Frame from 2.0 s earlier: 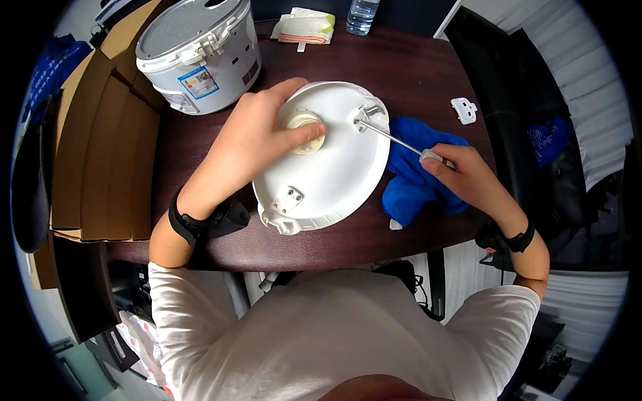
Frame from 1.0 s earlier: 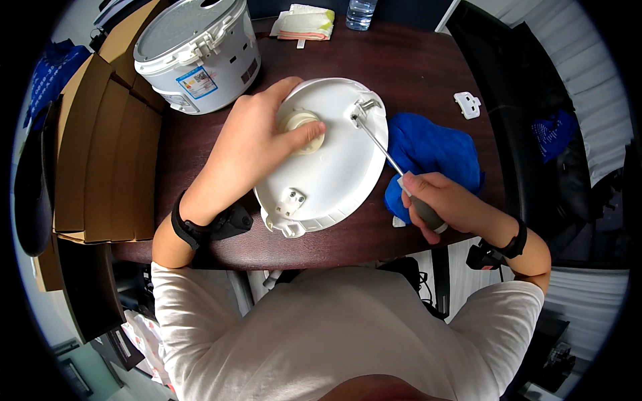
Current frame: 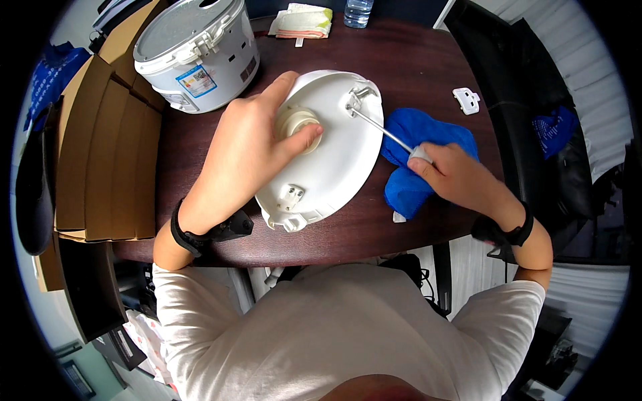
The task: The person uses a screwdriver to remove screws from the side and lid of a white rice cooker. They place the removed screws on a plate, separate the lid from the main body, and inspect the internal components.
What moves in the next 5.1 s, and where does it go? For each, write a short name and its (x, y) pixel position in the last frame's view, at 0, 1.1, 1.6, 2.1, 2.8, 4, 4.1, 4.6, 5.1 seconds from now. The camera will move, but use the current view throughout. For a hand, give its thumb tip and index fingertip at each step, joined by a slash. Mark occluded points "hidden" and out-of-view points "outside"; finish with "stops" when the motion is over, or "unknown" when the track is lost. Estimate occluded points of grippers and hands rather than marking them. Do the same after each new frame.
white round rice cooker lid: (319, 149) (323, 147) (325, 148) (325, 148) (323, 144) (322, 138) (322, 138) (322, 141) (322, 136)
screwdriver with gray and white handle: (406, 147) (404, 154) (402, 159) (403, 162) (394, 158) (402, 148) (401, 149) (397, 150) (424, 102)
left hand: (315, 130)/(297, 85) (322, 128)/(302, 82) (326, 131)/(304, 84) (324, 130)/(303, 84) (316, 126)/(292, 78) (313, 121)/(293, 76) (314, 121)/(294, 76) (315, 123)/(296, 75) (315, 120)/(296, 68)
right hand: (411, 161)/(424, 166) (417, 160)/(420, 186) (416, 160)/(417, 192) (416, 165)/(416, 195) (400, 160)/(405, 189) (412, 154)/(406, 175) (411, 154)/(405, 176) (397, 164)/(414, 182) (441, 111)/(441, 90)

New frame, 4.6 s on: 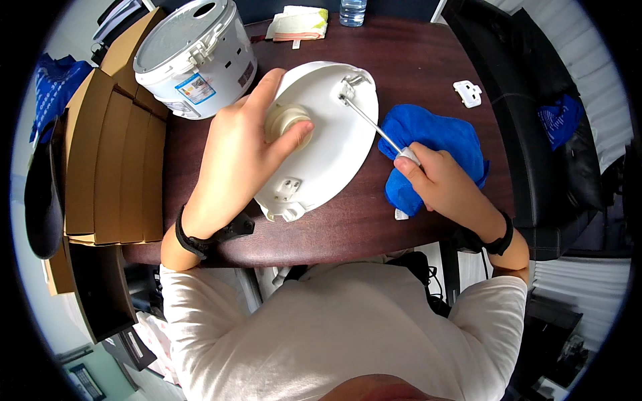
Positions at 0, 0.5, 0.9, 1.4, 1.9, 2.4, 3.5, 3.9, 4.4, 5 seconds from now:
screwdriver with gray and white handle: (395, 146) (421, 96) (402, 143) (399, 145) (398, 146) (416, 108) (407, 137) (422, 98) (403, 144) (396, 143)
right hand: (396, 161)/(414, 178) (438, 105)/(437, 83) (406, 158)/(413, 176) (403, 158)/(410, 177) (400, 162)/(410, 178) (433, 119)/(438, 110) (407, 156)/(424, 159) (446, 103)/(445, 92) (404, 158)/(409, 176) (394, 160)/(409, 170)

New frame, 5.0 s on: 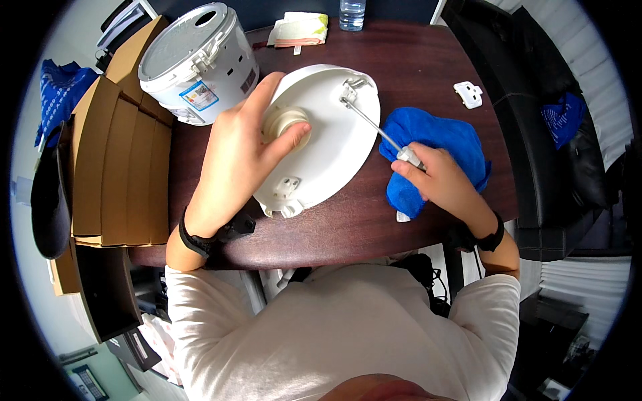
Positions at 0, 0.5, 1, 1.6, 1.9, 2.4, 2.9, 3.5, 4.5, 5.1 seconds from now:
white round rice cooker lid: (317, 139) (316, 140) (316, 140) (317, 140) (317, 142) (315, 140) (313, 137) (311, 138) (310, 138) (304, 134)
screwdriver with gray and white handle: (395, 145) (411, 100) (399, 143) (393, 146) (396, 145) (416, 106) (343, 97) (336, 101) (337, 101) (401, 65)
left hand: (306, 125)/(284, 78) (306, 125)/(281, 77) (305, 122)/(280, 80) (306, 124)/(281, 80) (304, 128)/(281, 81) (304, 125)/(280, 82) (305, 123)/(281, 80) (306, 123)/(282, 80) (303, 120)/(280, 79) (295, 118)/(274, 78)
right hand: (393, 162)/(408, 171) (439, 107)/(439, 95) (395, 165)/(409, 174) (388, 165)/(406, 177) (392, 163)/(410, 169) (434, 109)/(437, 101) (337, 104)/(348, 94) (343, 112)/(346, 94) (343, 112)/(344, 93) (383, 76)/(382, 80)

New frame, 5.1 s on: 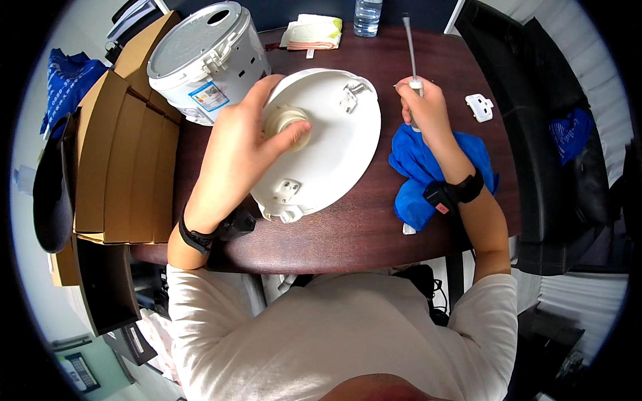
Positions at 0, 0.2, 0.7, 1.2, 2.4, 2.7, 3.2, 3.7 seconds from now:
screwdriver with gray and white handle: (414, 75) (399, 84) (361, 62) (369, 60) (388, 151) (388, 151) (388, 156) (395, 139)
right hand: (396, 85)/(395, 90) (386, 93)/(392, 100) (334, 98)/(371, 63) (355, 84)/(381, 60) (397, 160)/(393, 162) (394, 162)/(391, 161) (392, 166)/(391, 166) (401, 155)/(407, 145)

